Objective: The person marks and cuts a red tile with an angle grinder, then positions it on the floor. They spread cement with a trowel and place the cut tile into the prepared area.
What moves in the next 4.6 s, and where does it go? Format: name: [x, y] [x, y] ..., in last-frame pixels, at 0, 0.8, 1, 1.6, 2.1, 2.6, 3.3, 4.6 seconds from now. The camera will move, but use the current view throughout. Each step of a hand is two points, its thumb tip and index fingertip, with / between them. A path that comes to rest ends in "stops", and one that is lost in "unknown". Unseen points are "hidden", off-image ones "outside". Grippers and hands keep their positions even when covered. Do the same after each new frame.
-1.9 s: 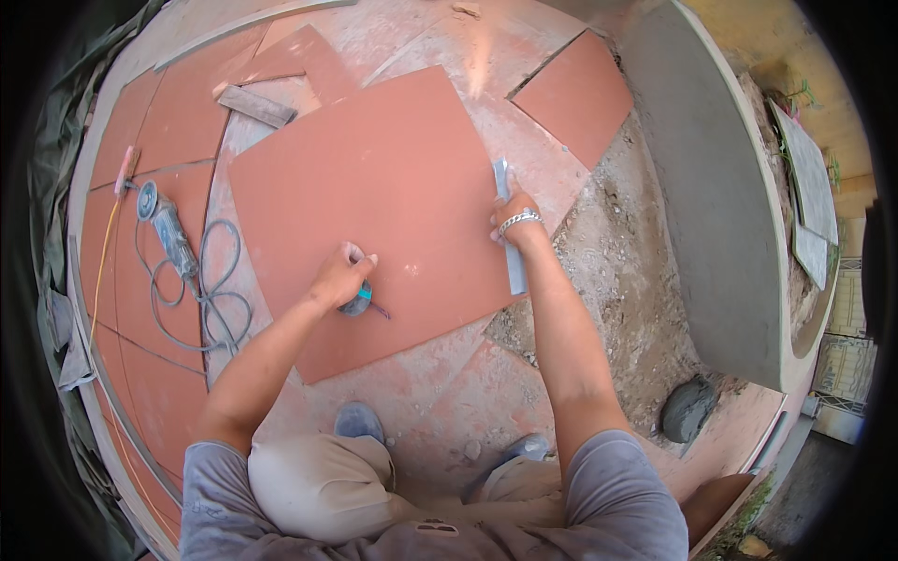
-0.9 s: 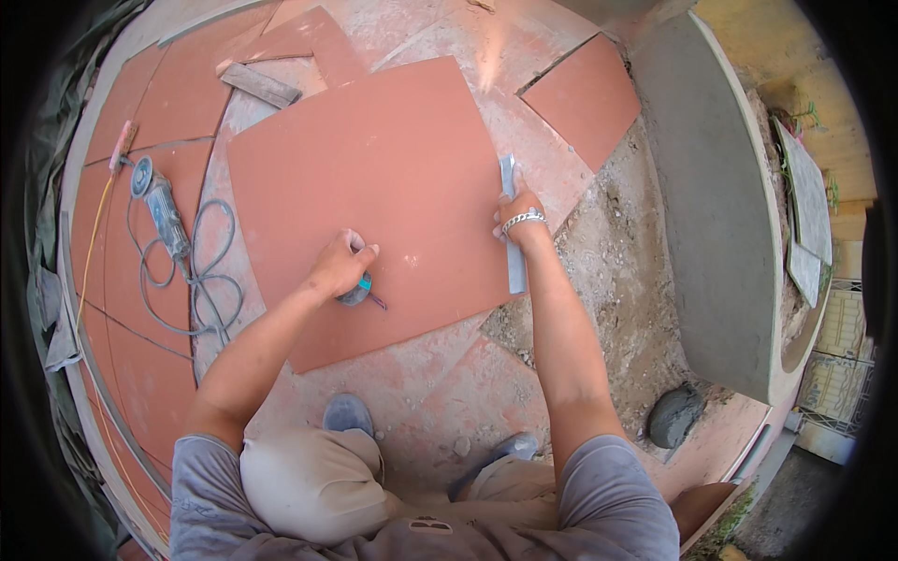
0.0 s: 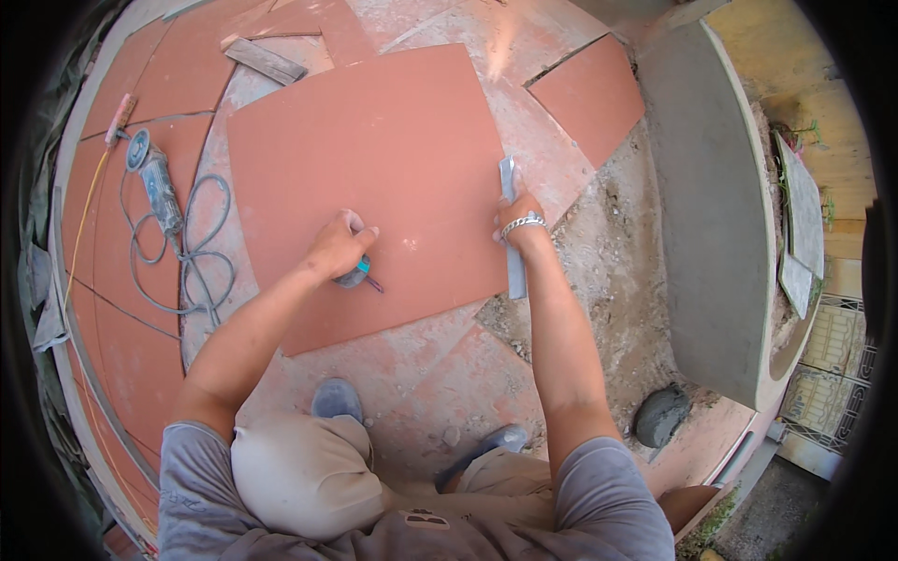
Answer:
short metal straightedge: [512, 229] [508, 267] [506, 274] [500, 296] [489, 329] [484, 353] [505, 275] [474, 359]
left hand: [374, 231]/[356, 231] [376, 228]/[358, 233] [375, 227]/[357, 232] [374, 226]/[358, 231] [372, 225]/[358, 229] [371, 223]/[358, 228] [371, 226]/[358, 226] [358, 222]/[348, 223]
right hand: [503, 199]/[520, 169] [498, 238]/[515, 204] [495, 245]/[511, 211] [489, 264]/[501, 228] [474, 304]/[489, 268] [470, 330]/[479, 286] [496, 245]/[511, 212] [460, 354]/[463, 325]

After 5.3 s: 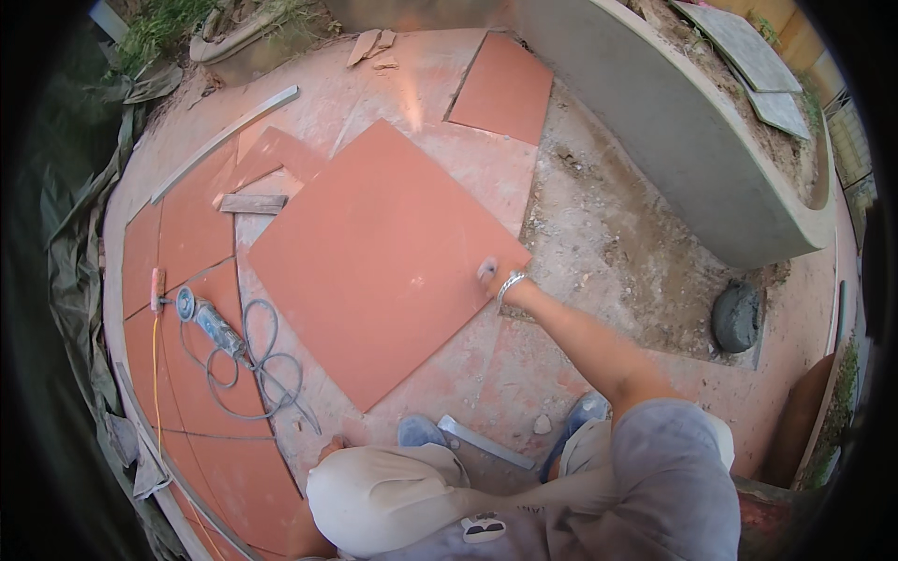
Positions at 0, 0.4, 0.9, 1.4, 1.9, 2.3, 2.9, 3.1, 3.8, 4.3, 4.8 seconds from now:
large red square tile: [382, 255] [380, 256] [382, 259] [381, 257] [375, 260] [425, 253] [475, 233] [473, 242] [479, 241] [480, 225] [480, 225]
blue angle grinder: [213, 324] [213, 324] [213, 324] [213, 324] [213, 324] [213, 324] [213, 324] [213, 324] [213, 324] [209, 326] [224, 215]
left hand: [350, 443]/[343, 444] [343, 439]/[336, 438] [332, 377]/[322, 374] [305, 336]/[314, 342] [288, 333]/[307, 334] [316, 311]/[331, 314] [377, 274]/[388, 283] [406, 285]/[400, 308] [232, 333]/[224, 339] [224, 327]/[229, 334] [271, 277]/[262, 263]
right hand: [480, 275]/[484, 276] [505, 244]/[517, 237] [511, 243]/[521, 253] [504, 237]/[512, 253] [490, 220]/[506, 238] [567, 243]/[568, 261] [609, 228]/[612, 250] [612, 226]/[627, 249] [587, 201]/[602, 197] [470, 228]/[488, 217] [231, 291]/[265, 224]

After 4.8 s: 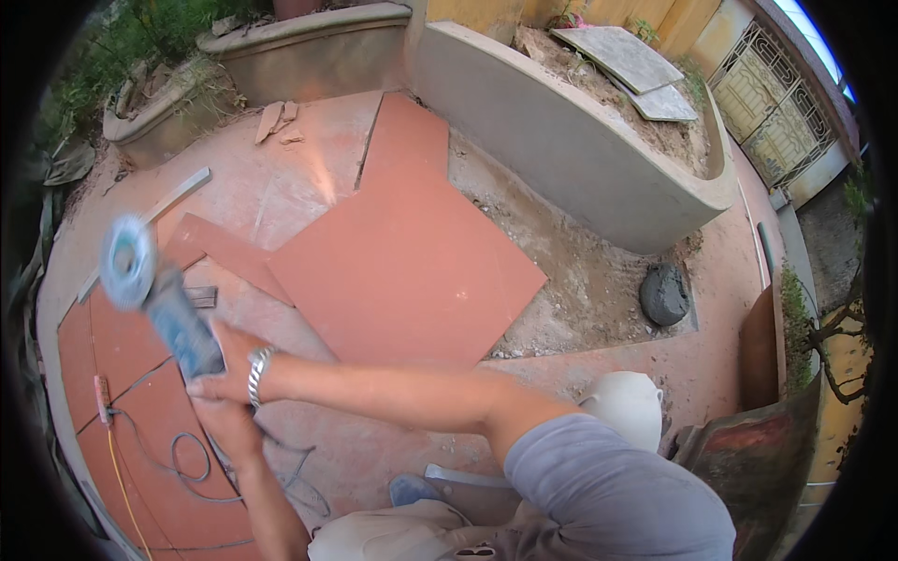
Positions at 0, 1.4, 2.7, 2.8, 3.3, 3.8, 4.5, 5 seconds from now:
blue angle grinder: [171, 311] [524, 262] [474, 238] [473, 239] [474, 239] [476, 242] [484, 257] [486, 269]
left hand: [234, 372]/[218, 359] [504, 341]/[505, 299] unknown
right hand: [198, 392]/[212, 317] [505, 283]/[514, 269] [462, 263]/[486, 243] [463, 263]/[487, 242] [463, 263]/[486, 243] [467, 268]/[487, 248] [473, 286]/[491, 264] [477, 301]/[496, 278]

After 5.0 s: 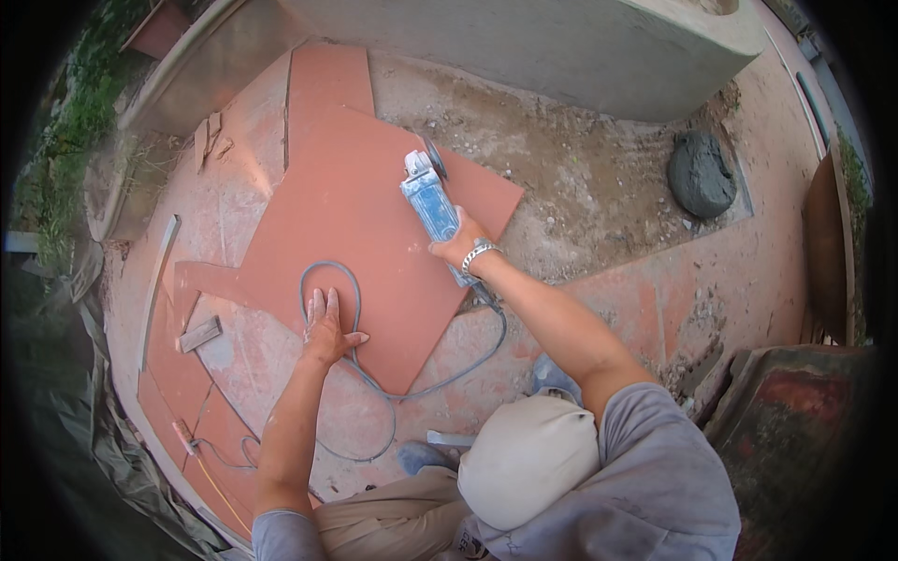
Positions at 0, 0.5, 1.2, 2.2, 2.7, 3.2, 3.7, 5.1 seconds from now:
blue angle grinder: [434, 208] [439, 217] [434, 210] [433, 217] [433, 208] [435, 213] [441, 226] [460, 275]
right hand: [432, 249]/[460, 207] [438, 260]/[465, 216] [431, 251]/[461, 209] [431, 256]/[460, 215] [431, 249]/[459, 209] [433, 254]/[460, 213] [438, 266]/[463, 225] [461, 317]/[485, 272]

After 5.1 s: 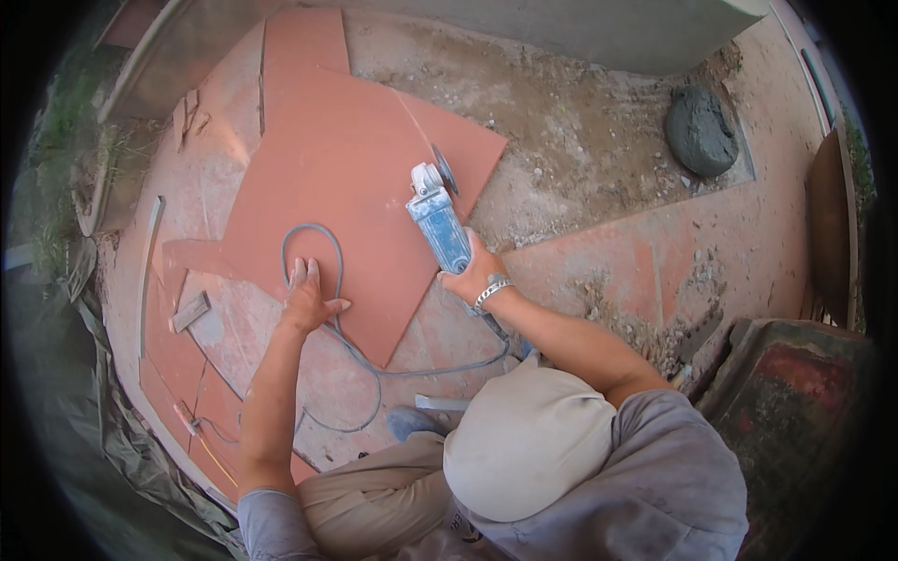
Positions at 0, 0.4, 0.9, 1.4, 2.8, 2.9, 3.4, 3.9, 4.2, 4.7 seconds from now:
blue angle grinder: [442, 231] [449, 241] [457, 252] [461, 260] [409, 149] [404, 141] [396, 127] stops
right hand: [444, 276]/[469, 227] [452, 284]/[472, 237] [458, 297]/[478, 248] [461, 304]/[479, 258] [408, 186]/[426, 155] [402, 178]/[422, 146] [390, 161]/[415, 130] stops

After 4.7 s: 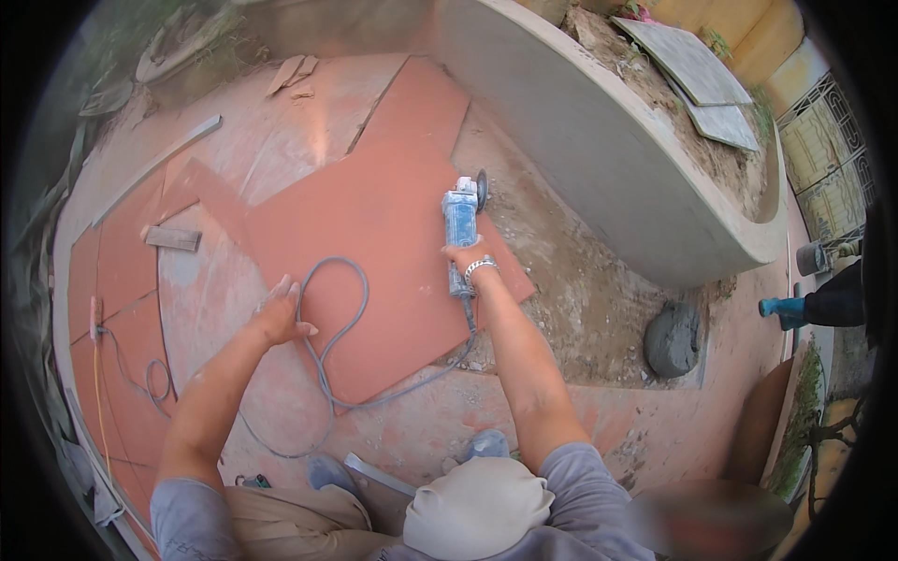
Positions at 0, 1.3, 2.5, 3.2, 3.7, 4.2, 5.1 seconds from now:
blue angle grinder: [462, 229] [465, 246] [462, 258] [459, 262] [457, 271] [460, 277] [454, 281]
left hand: [312, 333]/[293, 284] [312, 330]/[294, 278] [312, 329]/[290, 276] [303, 328]/[280, 274] [299, 327]/[280, 273] [309, 331]/[286, 274] [298, 329]/[278, 274]
right hand: [444, 249]/[469, 242] [449, 269]/[467, 262] [445, 285]/[467, 274] [443, 290]/[467, 279] [438, 300]/[464, 287] [438, 303]/[460, 288] [436, 309]/[464, 294]

